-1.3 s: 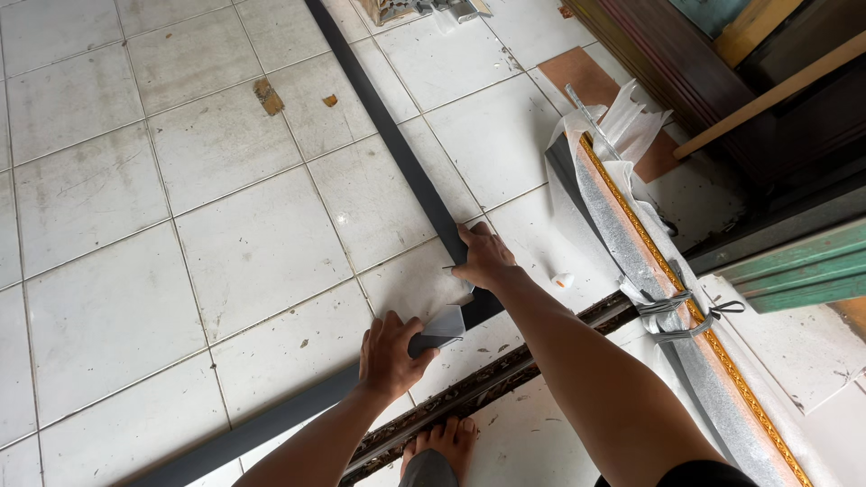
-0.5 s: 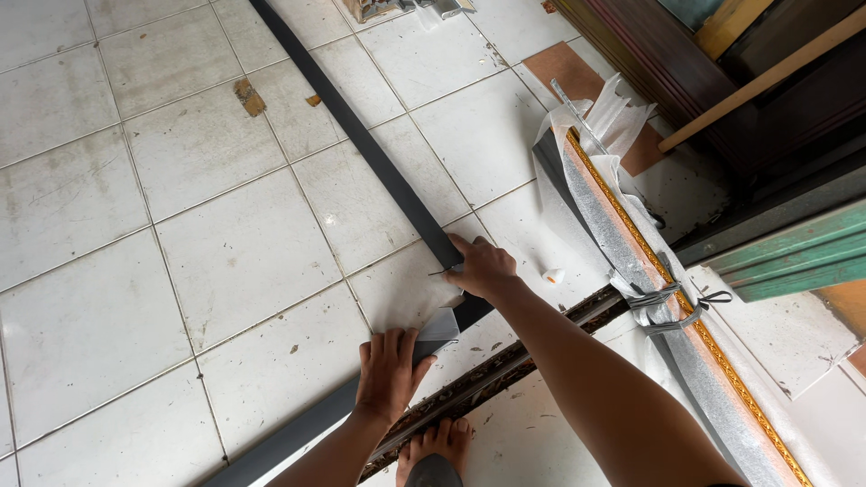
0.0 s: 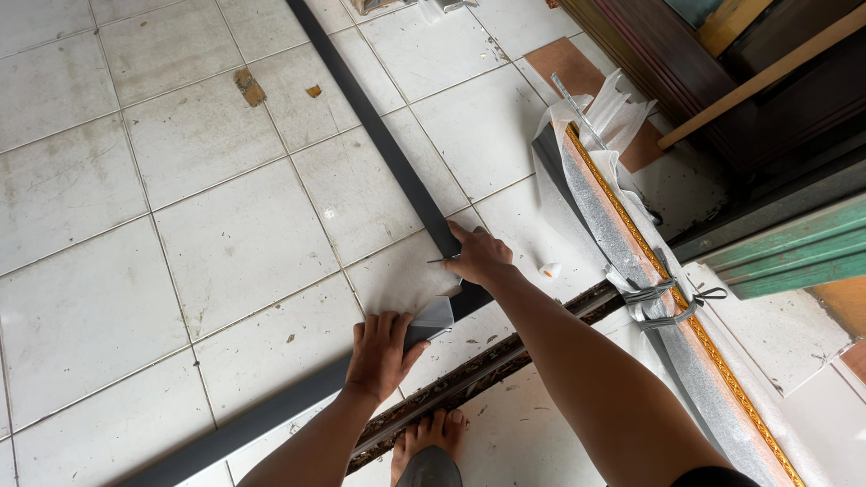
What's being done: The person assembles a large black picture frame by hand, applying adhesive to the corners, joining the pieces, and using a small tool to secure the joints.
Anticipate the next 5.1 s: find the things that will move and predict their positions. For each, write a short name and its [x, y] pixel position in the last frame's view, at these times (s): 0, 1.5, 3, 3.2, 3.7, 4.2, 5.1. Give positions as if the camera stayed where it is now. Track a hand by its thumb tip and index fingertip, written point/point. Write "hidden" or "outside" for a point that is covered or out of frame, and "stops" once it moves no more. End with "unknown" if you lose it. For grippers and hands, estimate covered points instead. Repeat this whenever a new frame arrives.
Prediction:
left hand: [424, 345]/[409, 317] [428, 304]/[408, 302] [430, 305]/[409, 304] [430, 305]/[409, 303] [408, 276]/[404, 277] [413, 256]/[390, 247] [431, 247]/[446, 265]
right hand: [445, 263]/[449, 223] [454, 284]/[468, 278] [455, 284]/[466, 284] [456, 285]/[467, 284] [459, 276]/[466, 279] [463, 276]/[468, 277] [539, 273]/[556, 266]

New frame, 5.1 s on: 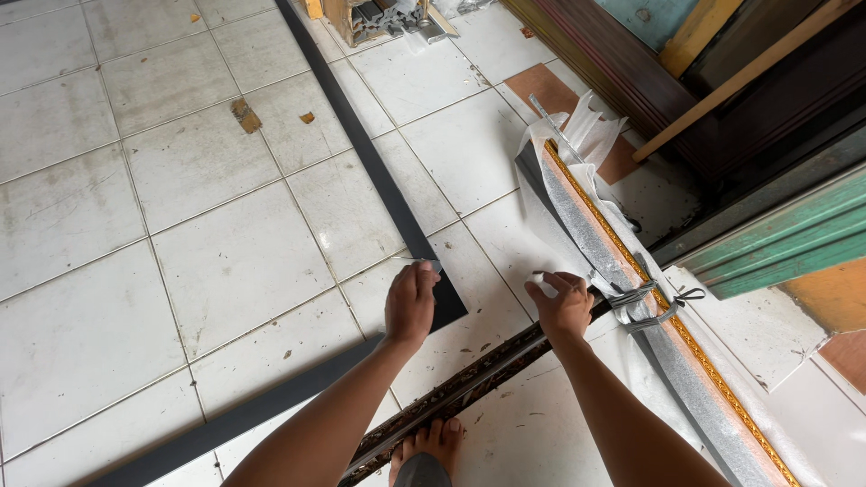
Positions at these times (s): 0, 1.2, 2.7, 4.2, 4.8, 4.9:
large black picture frame: [392, 200] [392, 197] [363, 186] stops
small white glue bottle: [544, 284] [524, 287] [499, 293] outside hidden hidden
left hand: [422, 261]/[436, 278] [462, 316]/[463, 308] [470, 303]/[467, 306] outside outside outside
right hand: [526, 283]/[542, 277] [513, 288]/[527, 284] [486, 298]/[499, 292] outside outside outside

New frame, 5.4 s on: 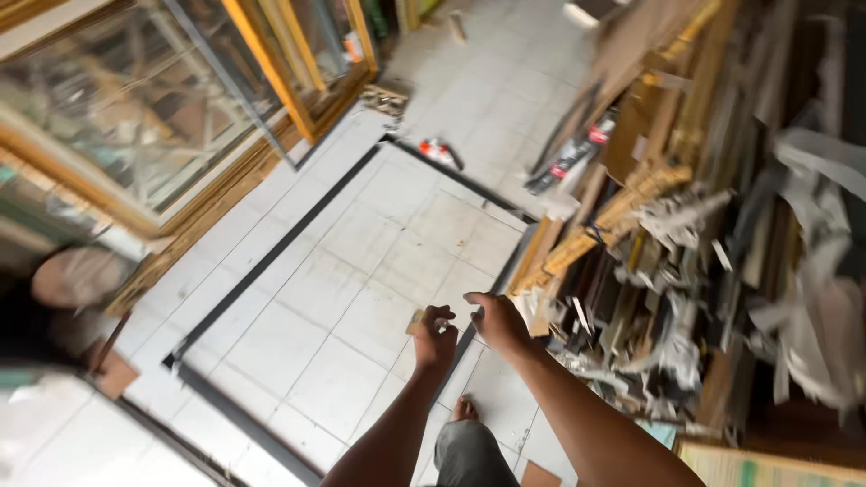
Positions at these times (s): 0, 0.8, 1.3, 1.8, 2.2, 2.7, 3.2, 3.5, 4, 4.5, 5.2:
large black picture frame: [495, 287] [495, 287] [495, 287] [471, 336] [459, 357] [464, 354] [464, 335] [459, 318] [451, 294] [357, 227] [273, 156]
small white glue bottle: [441, 323] [431, 340] [435, 348] [444, 355] [443, 357] [446, 351] [441, 329] [430, 313] [407, 294] [308, 251] [197, 163]
left hand: [448, 326]/[450, 314] [437, 342]/[435, 330] [439, 349]/[438, 341] [446, 358]/[446, 351] [445, 359]/[445, 353] [449, 353]/[449, 347] [445, 331]/[444, 323] [436, 315]/[434, 304] [418, 295]/[412, 280] [321, 251]/[312, 233] [210, 160]/[189, 142]
right hand: [473, 314]/[466, 298] [457, 332]/[443, 323] [452, 347]/[443, 343] [457, 359]/[451, 355] [468, 352]/[455, 354] [473, 349]/[458, 350] [478, 329]/[459, 328] [479, 304]/[460, 304] [482, 268]/[466, 270] [398, 191]/[379, 203] [303, 132]/[296, 136]

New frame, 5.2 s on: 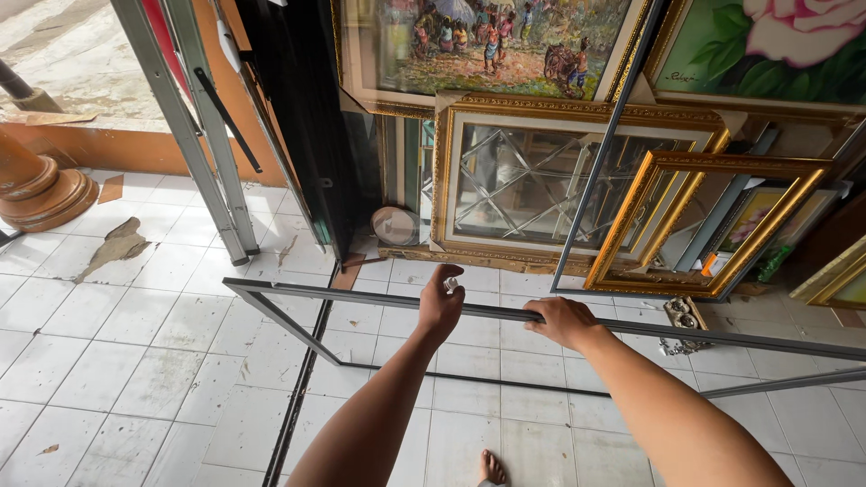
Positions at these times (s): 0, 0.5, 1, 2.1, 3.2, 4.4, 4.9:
large black picture frame: [498, 313] [509, 302] [487, 342] [494, 354] [470, 273] [451, 302] [443, 306]
small white glue bottle: [451, 284] [471, 260] [453, 297] [461, 306] [442, 241] [414, 290] [402, 290]
left hand: [458, 289]/[461, 270] [478, 266]/[480, 248] [462, 302]/[468, 281] [467, 312]/[469, 293] [446, 247]/[445, 238] [416, 293]/[416, 286] [405, 292]/[403, 286]
right hand: [530, 321]/[526, 315] [526, 310]/[531, 308] [508, 355]/[521, 356] [517, 370]/[519, 366] [492, 277]/[489, 273] [481, 310]/[476, 302] [452, 300]/[455, 296]

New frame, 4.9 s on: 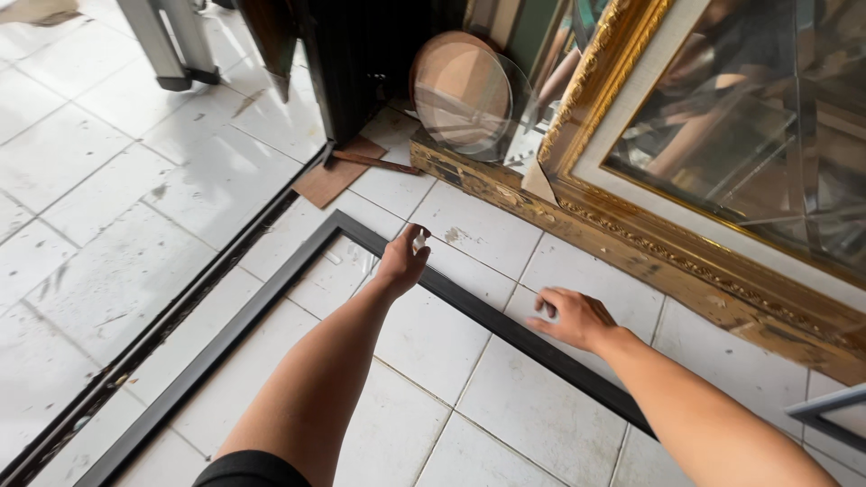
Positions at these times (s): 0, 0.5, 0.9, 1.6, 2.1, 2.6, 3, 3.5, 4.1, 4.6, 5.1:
large black picture frame: [501, 325] [501, 325] [501, 325] [501, 325] [380, 244] [363, 230] [362, 230] [355, 224] [388, 246] stops
small white glue bottle: [419, 242] [323, 188] [324, 200] [362, 184] [380, 180] [375, 178] [375, 178] [375, 178] [379, 179] [352, 198] [351, 206]
left hand: [424, 251]/[427, 236] [355, 199]/[322, 178] [338, 213]/[313, 190] [325, 194]/[322, 195] [326, 242]/[306, 233] [327, 235]/[317, 227] [328, 235]/[321, 228] [356, 217]/[329, 227] stops
right hand: [530, 321]/[543, 312] [320, 200]/[315, 189] [306, 206]/[319, 198] [361, 193]/[362, 184] [377, 189]/[380, 180] [360, 242]/[373, 221] [367, 243]/[375, 229] [364, 239]/[374, 225] [376, 193]/[395, 164] [357, 205]/[348, 199] [359, 209]/[353, 206]

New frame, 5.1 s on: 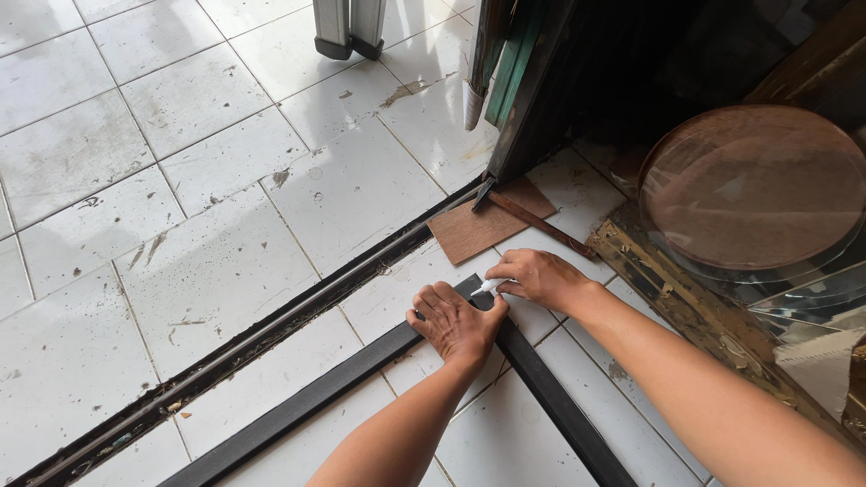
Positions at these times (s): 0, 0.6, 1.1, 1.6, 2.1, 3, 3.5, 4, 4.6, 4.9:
small white glue bottle: [492, 285] [493, 286] [492, 286] [492, 285] [491, 277] [493, 283] [505, 268] [544, 263] stops
right hand: [498, 287]/[492, 281] [499, 287]/[494, 282] [500, 286]/[495, 282] [496, 285]/[495, 282] [498, 280]/[496, 274] [499, 286]/[500, 281] [500, 274]/[498, 265] [529, 277]/[544, 253] [476, 280]/[497, 272] [469, 296]/[495, 282]

